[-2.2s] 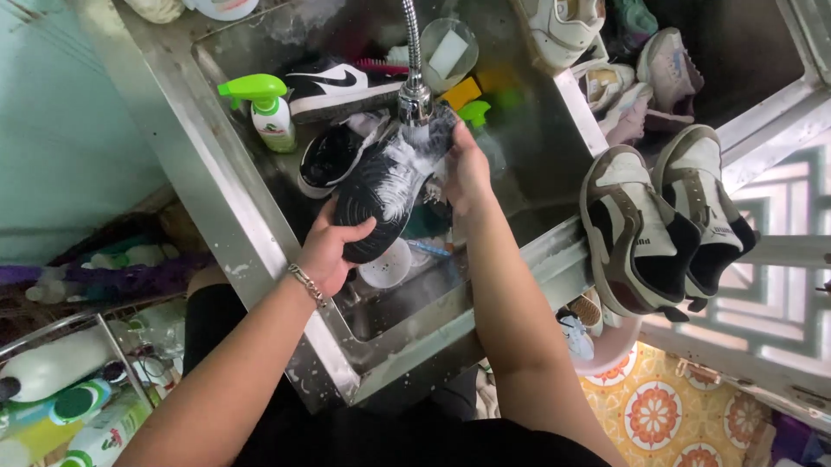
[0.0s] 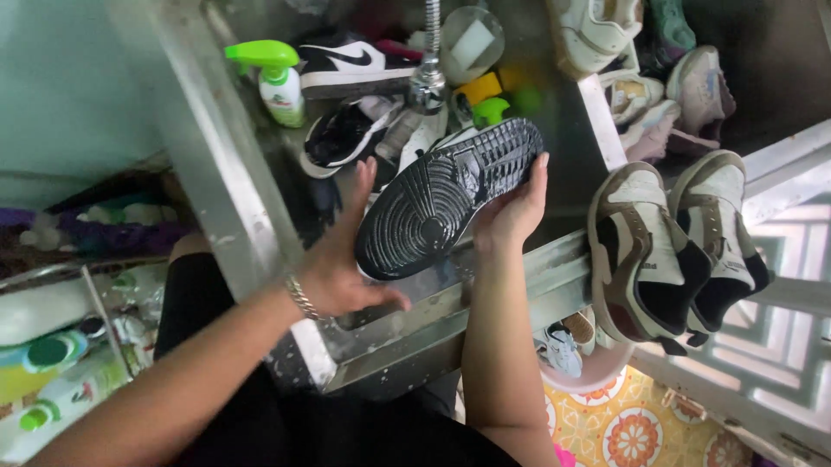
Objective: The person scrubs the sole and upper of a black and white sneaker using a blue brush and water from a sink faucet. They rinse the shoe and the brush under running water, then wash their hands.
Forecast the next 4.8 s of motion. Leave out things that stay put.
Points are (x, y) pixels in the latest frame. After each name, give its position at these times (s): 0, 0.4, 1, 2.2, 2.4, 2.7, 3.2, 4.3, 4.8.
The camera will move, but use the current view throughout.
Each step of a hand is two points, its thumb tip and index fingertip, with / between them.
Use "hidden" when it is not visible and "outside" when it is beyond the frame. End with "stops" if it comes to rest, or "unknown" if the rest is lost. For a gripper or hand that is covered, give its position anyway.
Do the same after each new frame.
black and white sneaker with black sole: (444, 197) (342, 218) (209, 413) (179, 390) (180, 382) (178, 377) (176, 347) (140, 363) (137, 421)
blue scrub brush: hidden (474, 178) (474, 178) (474, 178) (474, 178) (474, 178) hidden (413, 250) (338, 366)
left hand: (401, 310)/(361, 165) (222, 241)/(252, 118) (123, 389)/(217, 279) (155, 439)/(212, 355) (153, 432)/(209, 363) (151, 416)/(200, 350) (163, 375)/(194, 314) (39, 349)/(129, 262) (87, 438)/(131, 323)
right hand: (545, 146)/(517, 145) (437, 292)/(436, 240) (395, 337)/(368, 300) (434, 144)/(436, 141) (452, 173)/(472, 164) (437, 179)/(452, 178) (469, 165)/(497, 143) (453, 240)/(451, 231) (341, 349)/(359, 321)

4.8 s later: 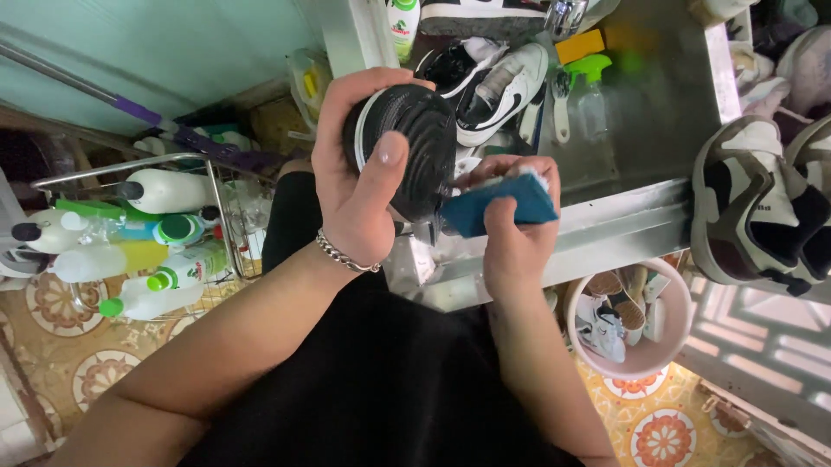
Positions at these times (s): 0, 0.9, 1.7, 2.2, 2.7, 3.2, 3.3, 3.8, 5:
black and white sneaker with black sole: (405, 156) (419, 171) (439, 205) (443, 209) (444, 202) (439, 197) (437, 195) (440, 202) (431, 161)
blue scrub brush: (499, 205) (469, 257) (472, 274) (469, 290) (468, 278) (471, 285) (469, 285) (470, 273) (505, 180)
left hand: (396, 138)/(405, 81) (437, 169)/(416, 116) (444, 225)/(425, 168) (452, 232)/(429, 175) (450, 226)/(432, 169) (439, 216)/(425, 159) (438, 213)/(425, 157) (439, 224)/(429, 168) (420, 121)/(446, 93)
right hand: (492, 201)/(513, 177) (456, 243)/(457, 181) (457, 256)/(456, 198) (461, 259)/(455, 216) (458, 259)/(457, 201) (460, 266)/(459, 206) (462, 262)/(461, 203) (460, 255)/(468, 197) (488, 184)/(526, 126)

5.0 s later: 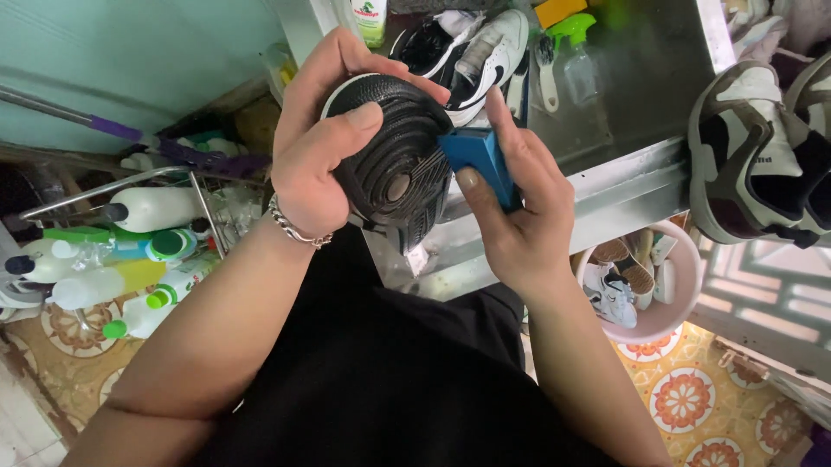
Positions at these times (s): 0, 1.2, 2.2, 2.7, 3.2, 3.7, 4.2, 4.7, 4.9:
black and white sneaker with black sole: (392, 158) (409, 166) (418, 200) (401, 185) (408, 188) (436, 201) (433, 203) (443, 206) (441, 204)
blue scrub brush: (480, 166) (490, 169) (478, 179) (499, 194) (489, 179) (517, 188) (522, 193) (516, 201) (508, 207)
left hand: (373, 119)/(401, 83) (404, 117)/(429, 95) (407, 105)/(437, 111) (342, 74)/(397, 94) (371, 99)/(412, 106) (440, 140)/(455, 127) (436, 144)/(457, 128) (447, 172)/(457, 145) (447, 179)/(453, 147)
right hand: (465, 171)/(498, 105) (477, 167)/(488, 124) (472, 174)/(478, 132) (486, 194)/(518, 158) (473, 181)/(503, 153) (504, 189)/(506, 158) (505, 199)/(536, 176) (500, 199)/(519, 176) (506, 205)/(518, 164)

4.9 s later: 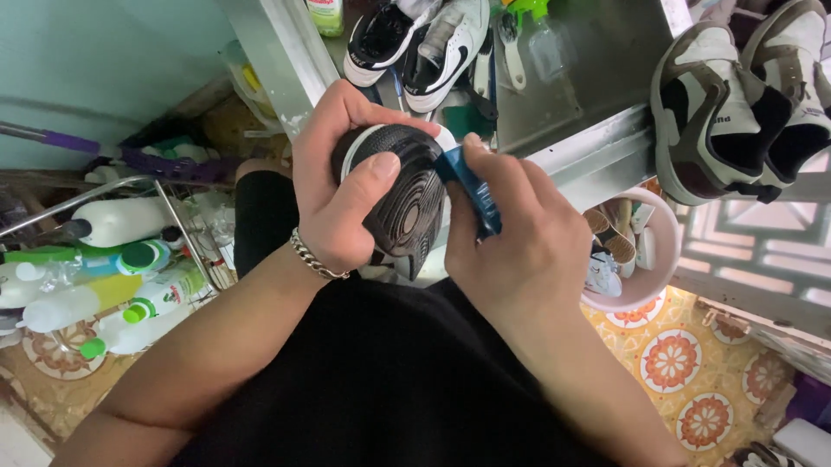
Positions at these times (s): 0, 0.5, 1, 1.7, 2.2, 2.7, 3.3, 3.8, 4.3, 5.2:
black and white sneaker with black sole: (393, 192) (394, 217) (398, 232) (406, 230) (407, 233) (399, 234) (392, 197) (395, 190) (383, 180) (383, 184)
blue scrub brush: (470, 189) (489, 212) (480, 217) (496, 231) (490, 229) (475, 230) (496, 196) (482, 186) (451, 178) (465, 174)
left hand: (393, 167)/(402, 134) (393, 213)/(397, 168) (420, 248)/(413, 198) (406, 241)/(399, 197) (412, 247)/(408, 203) (404, 250)/(397, 205) (365, 183)/(374, 148) (374, 167)/(384, 138) (355, 147)/(373, 129) (344, 137)/(362, 124)
right hand: (469, 188)/(476, 145) (479, 202)/(491, 169) (464, 213)/(483, 194) (486, 217)/(503, 204) (476, 223)/(495, 197) (455, 218)/(471, 191) (482, 190)/(514, 155) (460, 195)/(486, 158) (426, 187)/(427, 191) (444, 180)/(473, 149)

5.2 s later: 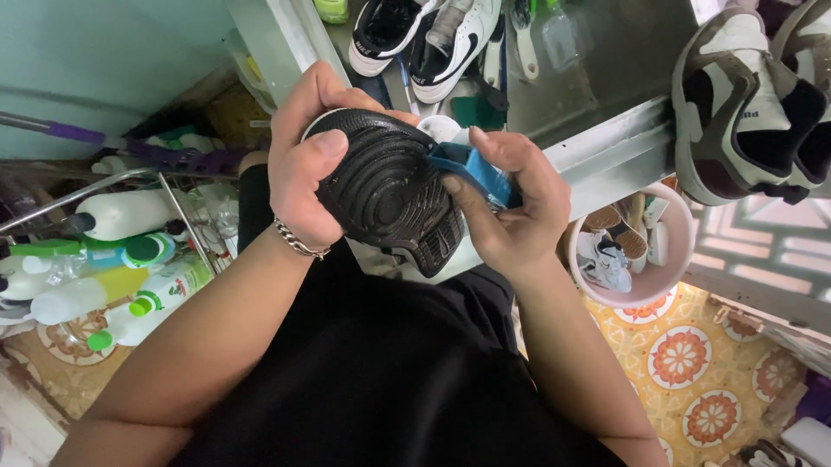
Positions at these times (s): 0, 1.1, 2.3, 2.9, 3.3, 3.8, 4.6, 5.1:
black and white sneaker with black sole: (386, 185) (354, 183) (357, 181) (362, 186) (363, 189) (363, 191) (359, 209) (366, 211)
blue scrub brush: (473, 174) (505, 203) (438, 243) (447, 246) (448, 251) (443, 256) (437, 262) (498, 272)
left hand: (343, 138)/(364, 121) (288, 138)/(288, 116) (327, 167)/(318, 134) (331, 173)/(326, 132) (333, 177)/(328, 135) (332, 181)/(320, 143) (331, 203)/(322, 155) (335, 199)/(331, 155)
right hand: (450, 180)/(481, 148) (496, 200)/(526, 166) (429, 241)/(439, 205) (434, 248)/(445, 212) (435, 250)/(444, 214) (432, 253)/(440, 215) (427, 264)/(426, 226) (488, 279)/(493, 247)

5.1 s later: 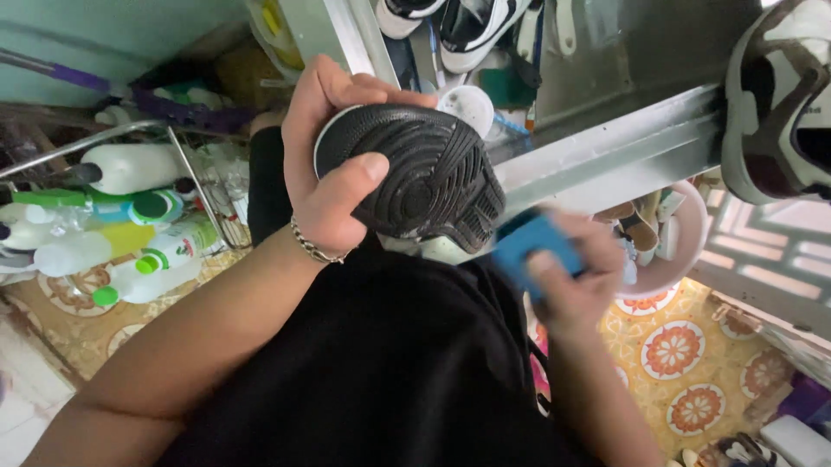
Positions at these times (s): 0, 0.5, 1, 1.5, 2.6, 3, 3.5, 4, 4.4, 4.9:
black and white sneaker with black sole: (413, 175) (414, 148) (409, 159) (424, 185) (420, 185) (422, 196) (420, 196) (414, 200) (412, 182) (421, 188)
blue scrub brush: (535, 252) (484, 224) (489, 221) (495, 233) (495, 240) (493, 243) (492, 227) (486, 250) (473, 218) (496, 243)
left hand: (382, 158)/(378, 108) (379, 137)/(377, 80) (371, 159)/(356, 104) (390, 200)/(389, 143) (384, 195)/(376, 138) (382, 203)/(374, 148) (378, 206)/(370, 153) (373, 212)/(365, 158) (368, 191)/(359, 133) (382, 197)/(372, 143)
right hand: (524, 258)/(532, 226) (468, 227)/(489, 195) (475, 222)/(489, 190) (484, 234)/(497, 210) (485, 237)/(494, 217) (486, 239)/(495, 222) (482, 227)/(497, 212) (479, 245)/(484, 228) (463, 224)/(474, 216) (487, 240)/(499, 229)

